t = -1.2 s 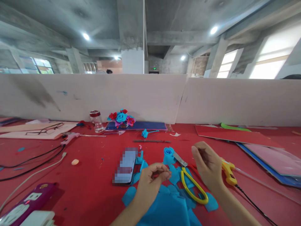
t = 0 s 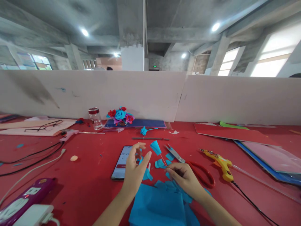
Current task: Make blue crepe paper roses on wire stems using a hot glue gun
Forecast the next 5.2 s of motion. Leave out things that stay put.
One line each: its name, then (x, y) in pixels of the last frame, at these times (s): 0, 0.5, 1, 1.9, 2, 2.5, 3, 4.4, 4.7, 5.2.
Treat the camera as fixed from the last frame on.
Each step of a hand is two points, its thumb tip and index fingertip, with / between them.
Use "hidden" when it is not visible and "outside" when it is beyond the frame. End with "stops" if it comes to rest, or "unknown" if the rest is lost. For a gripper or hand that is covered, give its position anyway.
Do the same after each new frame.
blue crepe paper rose on wire stem: (156, 148) (154, 151) (154, 152) (153, 152) (153, 152) (154, 151) (153, 151) (174, 167) (173, 174) (169, 177)
left hand: (148, 151)/(146, 147) (147, 151)/(148, 149) (146, 151)/(148, 152) (148, 153)/(150, 155) (148, 153)/(150, 154) (151, 156)/(152, 157) (152, 158)/(153, 159) (170, 171)/(172, 178) (164, 175)/(164, 164) (165, 177)/(161, 170)
right hand: (166, 168)/(169, 179) (166, 171)/(171, 183) (165, 171)/(171, 184) (164, 172)/(170, 184) (164, 172)/(169, 184) (165, 172)/(171, 182) (163, 172)/(170, 182) (166, 176)/(168, 186) (171, 175)/(172, 186) (169, 178)/(167, 187)

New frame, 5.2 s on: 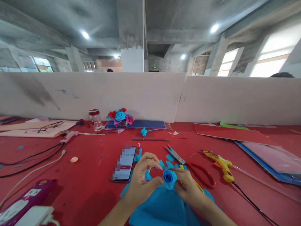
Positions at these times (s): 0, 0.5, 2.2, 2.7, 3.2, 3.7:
blue crepe paper rose on wire stem: (169, 178) (169, 177) (165, 148) (166, 148) (167, 150) (167, 152)
yellow hot glue gun: (222, 164) (222, 164) (223, 150) (205, 164) (196, 173) hidden
left hand: (165, 178)/(161, 171) (160, 174)/(162, 167) (159, 160)/(161, 167) (159, 160)/(161, 166) (157, 162)/(161, 163) (156, 163)/(161, 162)
right hand: (169, 179)/(167, 188) (170, 178)/(167, 185) (215, 160)/(218, 161) (194, 167)/(190, 170) (187, 173)/(186, 173) unknown

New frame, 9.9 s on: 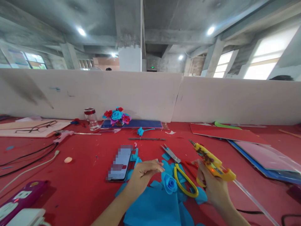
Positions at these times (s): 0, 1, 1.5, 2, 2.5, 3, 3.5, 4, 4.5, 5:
blue crepe paper rose on wire stem: (169, 183) (171, 168) (167, 161) stops
yellow hot glue gun: hidden (206, 160) (208, 159) (210, 159) (212, 161) stops
left hand: (159, 168)/(164, 174) (153, 166)/(160, 164) (149, 164)/(156, 161) (150, 164)/(156, 160) (149, 164)/(155, 161) (149, 166)/(156, 162) (149, 168)/(156, 162) (149, 167)/(156, 162) (150, 169)/(157, 163) (148, 170)/(157, 163)

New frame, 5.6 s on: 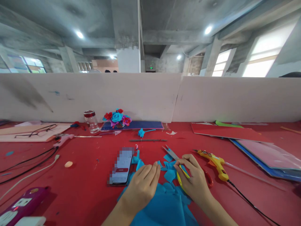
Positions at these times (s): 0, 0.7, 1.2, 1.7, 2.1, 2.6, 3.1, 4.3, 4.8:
blue crepe paper rose on wire stem: (170, 165) (162, 157) (164, 167) (172, 162) (164, 151) (164, 151) (166, 152) stops
yellow hot glue gun: (216, 163) (216, 163) (212, 157) (210, 153) (208, 150) (202, 164) (193, 167) stops
left hand: (153, 176)/(162, 167) (152, 161)/(156, 160) (155, 163)/(161, 164) (157, 170)/(164, 167) (158, 164)/(160, 163) (159, 166)/(160, 165) (161, 167)/(162, 168) stops
right hand: (176, 164)/(175, 166) (215, 154)/(212, 153) unknown

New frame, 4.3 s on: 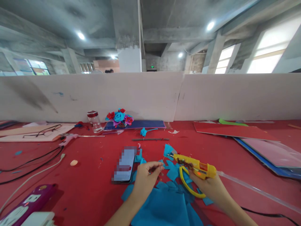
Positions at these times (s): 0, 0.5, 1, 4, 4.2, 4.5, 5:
blue crepe paper rose on wire stem: (168, 151) (169, 151) (169, 152) (161, 146) (160, 145) (151, 141) (150, 140)
yellow hot glue gun: (196, 167) (197, 168) (195, 170) (235, 164) (233, 164) (236, 166) (236, 166)
left hand: (163, 166)/(164, 165) (163, 166)/(164, 166) (160, 165)/(163, 165) (156, 160)/(158, 159) (154, 160)/(157, 158) (149, 155)/(151, 154) (149, 154)/(150, 153)
right hand: (188, 170)/(188, 171) (189, 170)/(188, 171) (186, 172)/(188, 173) (240, 168)/(237, 168) (230, 171)/(229, 164) (191, 175)/(183, 175) unknown

